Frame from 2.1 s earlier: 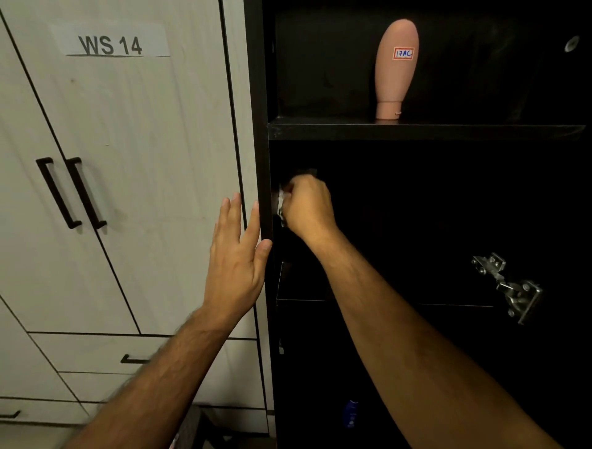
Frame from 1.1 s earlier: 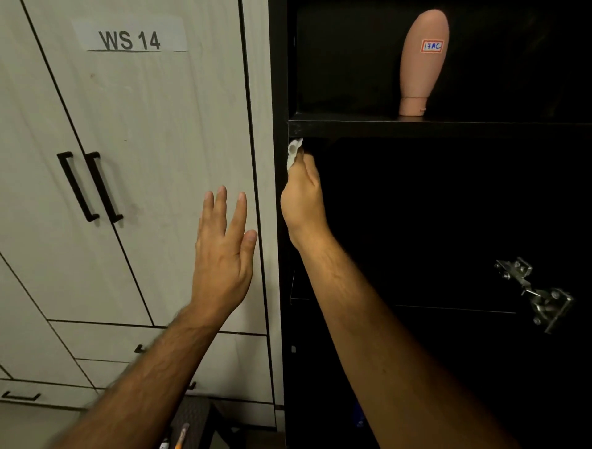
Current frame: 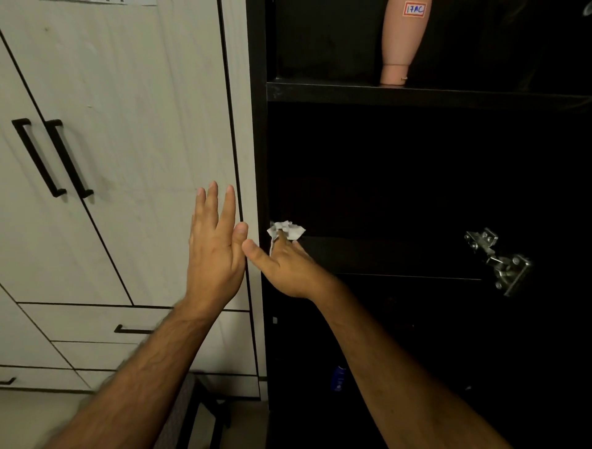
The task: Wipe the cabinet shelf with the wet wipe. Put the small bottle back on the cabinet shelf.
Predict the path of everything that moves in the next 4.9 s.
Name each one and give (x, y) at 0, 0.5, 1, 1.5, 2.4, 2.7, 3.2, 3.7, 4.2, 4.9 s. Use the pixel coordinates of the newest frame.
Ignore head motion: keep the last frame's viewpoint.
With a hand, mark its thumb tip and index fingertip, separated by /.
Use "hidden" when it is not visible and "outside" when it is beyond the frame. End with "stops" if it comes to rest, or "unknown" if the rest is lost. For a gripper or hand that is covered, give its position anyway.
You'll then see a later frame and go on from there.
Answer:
white wet wipe: (286, 231) (328, 257) (352, 253) (419, 266) (427, 274) (402, 318) (358, 369) (285, 416) (178, 411) (109, 438)
left hand: (240, 220)/(226, 185) (244, 234)/(231, 199) (258, 255)/(251, 217) (251, 286)/(242, 246) (292, 313)/(278, 274) (301, 338)/(286, 297) (295, 374)/(295, 357) (254, 408)/(255, 393) (161, 389)/(172, 392) (92, 436)/(95, 429)
right hand: (245, 241)/(275, 226) (323, 249)/(320, 251) (345, 255)/(351, 238) (419, 284)/(414, 260) (450, 294)/(424, 272) (422, 329)/(402, 309) (357, 372)/(351, 363) (292, 405)/(291, 397) (184, 395)/(172, 395) (116, 429)/(126, 420)

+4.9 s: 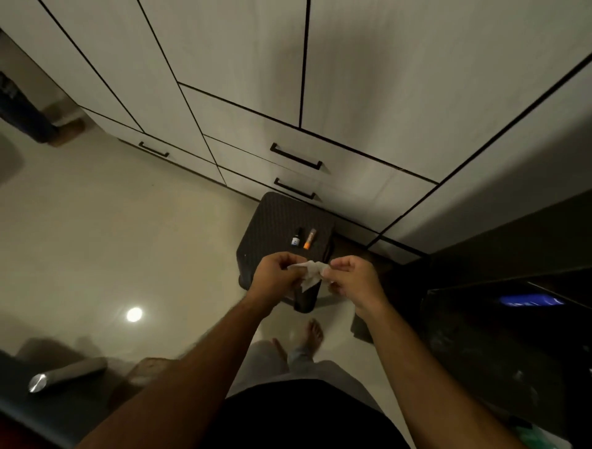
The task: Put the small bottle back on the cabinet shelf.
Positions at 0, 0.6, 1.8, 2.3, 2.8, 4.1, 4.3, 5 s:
white wet wipe: (311, 273) (279, 243) (274, 226) stops
small dark bottle with blue-white label: (296, 238) (296, 238) (296, 238) (298, 236) (296, 236) (358, 255) (404, 251) outside
orange lip balm tube: (310, 239) (310, 239) (310, 239) (310, 238) (307, 239) (413, 273) (466, 279) outside
left hand: (304, 270)/(306, 265) (267, 246)/(268, 242) (273, 230)/(274, 225) (299, 239)/(293, 234) (297, 239)/(294, 237) (365, 274)/(355, 258) (414, 272)/(399, 247) outside
right hand: (322, 271)/(329, 266) (286, 253)/(289, 252) (297, 242)/(298, 242) (307, 236)/(311, 239) (305, 238)/(307, 239) (406, 281)/(407, 273) (457, 287)/(460, 272) outside

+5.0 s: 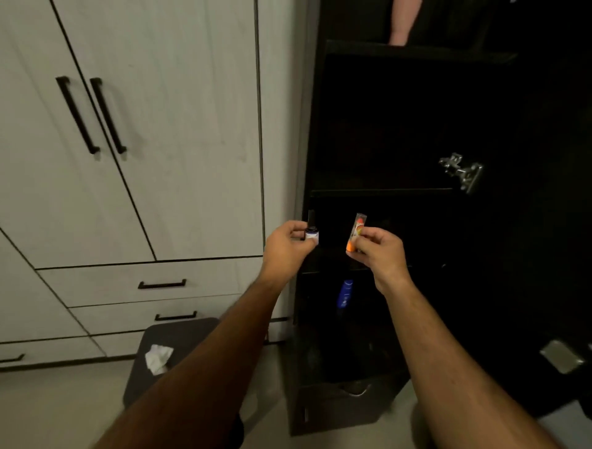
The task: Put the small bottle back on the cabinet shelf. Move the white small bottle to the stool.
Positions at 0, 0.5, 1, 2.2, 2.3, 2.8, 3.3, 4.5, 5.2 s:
small dark bottle with blue-white label: (312, 231) (379, 199) (372, 165) (349, 168) stops
orange lip balm tube: (355, 233) (417, 205) (414, 171) (390, 164) stops
left hand: (317, 240)/(309, 227) (392, 207)/(379, 192) (381, 171)/(374, 156) (359, 171)/(351, 158) (360, 170)/(351, 158) (361, 167)/(351, 156) (361, 163)/(350, 147) (346, 250)/(344, 243) (353, 248)/(354, 244)
right hand: (352, 239)/(353, 229) (420, 211)/(418, 201) (416, 176)/(417, 166) (393, 165)/(394, 159) (393, 165)/(393, 159) (393, 167)/(394, 164) (394, 170)/(400, 161) (375, 251)/(375, 248) (363, 248)/(360, 247)

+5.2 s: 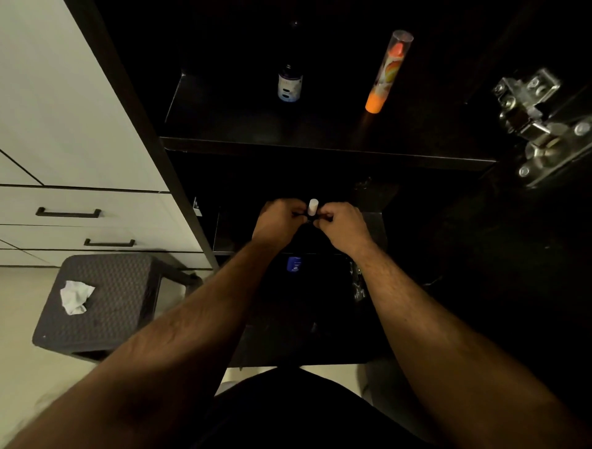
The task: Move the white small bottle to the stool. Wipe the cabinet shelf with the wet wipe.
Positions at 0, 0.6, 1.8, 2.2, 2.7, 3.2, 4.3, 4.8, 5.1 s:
small nail polish bottle with white cap: (313, 211) (308, 224) outside outside outside (61, 292) (114, 285) stops
left hand: (303, 217)/(308, 209) (303, 231)/(302, 221) (12, 383)/(28, 364) outside outside/(3, 293) (57, 302)/(63, 296) (83, 291)/(87, 287) (66, 294)/(64, 296) (66, 294)/(67, 295)
right hand: (317, 220)/(314, 216) (317, 228)/(311, 224) (35, 376)/(15, 379) (13, 331)/(2, 330) (13, 298)/(5, 295) (70, 297)/(71, 294) (117, 288)/(119, 286) (85, 292)/(85, 290) (86, 294)/(90, 289)

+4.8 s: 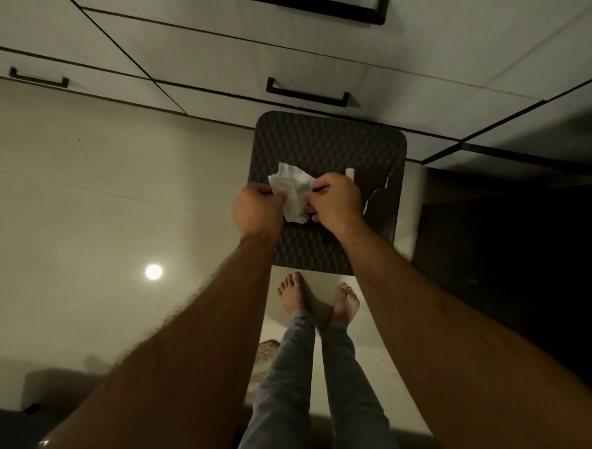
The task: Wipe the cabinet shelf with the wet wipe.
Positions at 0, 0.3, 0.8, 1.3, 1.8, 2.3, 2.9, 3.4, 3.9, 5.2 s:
white wet wipe: (293, 191) (299, 190) (488, 219) hidden hidden hidden hidden hidden hidden hidden
left hand: (283, 189)/(273, 188) (290, 191)/(293, 193) (466, 224)/(452, 223) unknown
right hand: (309, 190)/(308, 186) (315, 195)/(316, 185) (507, 227)/(499, 209) unknown

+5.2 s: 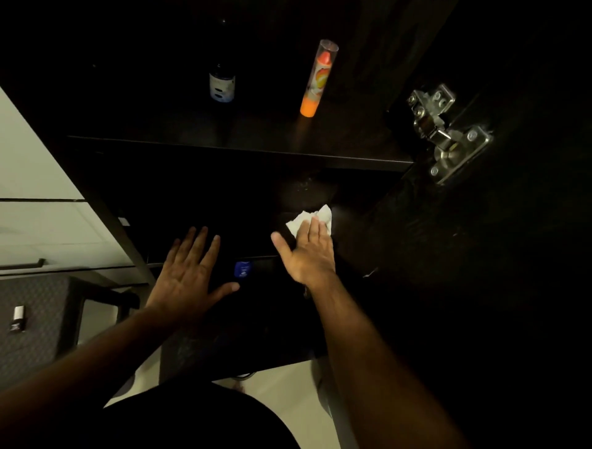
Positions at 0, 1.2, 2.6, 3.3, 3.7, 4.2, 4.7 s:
white wet wipe: (311, 221) (283, 218) (266, 219) (208, 238) (221, 225) (201, 231) (186, 236)
left hand: (239, 278)/(213, 240) (216, 289)/(199, 230) (201, 304)/(188, 250) (168, 322)/(165, 260) (148, 333)/(152, 270) (149, 312)/(122, 254) (145, 315)/(119, 251)
right hand: (275, 235)/(309, 219) (241, 234)/(275, 214) (230, 237)/(260, 216) (185, 269)/(203, 236) (199, 253)/(215, 223) (183, 264)/(195, 229) (175, 272)/(178, 236)

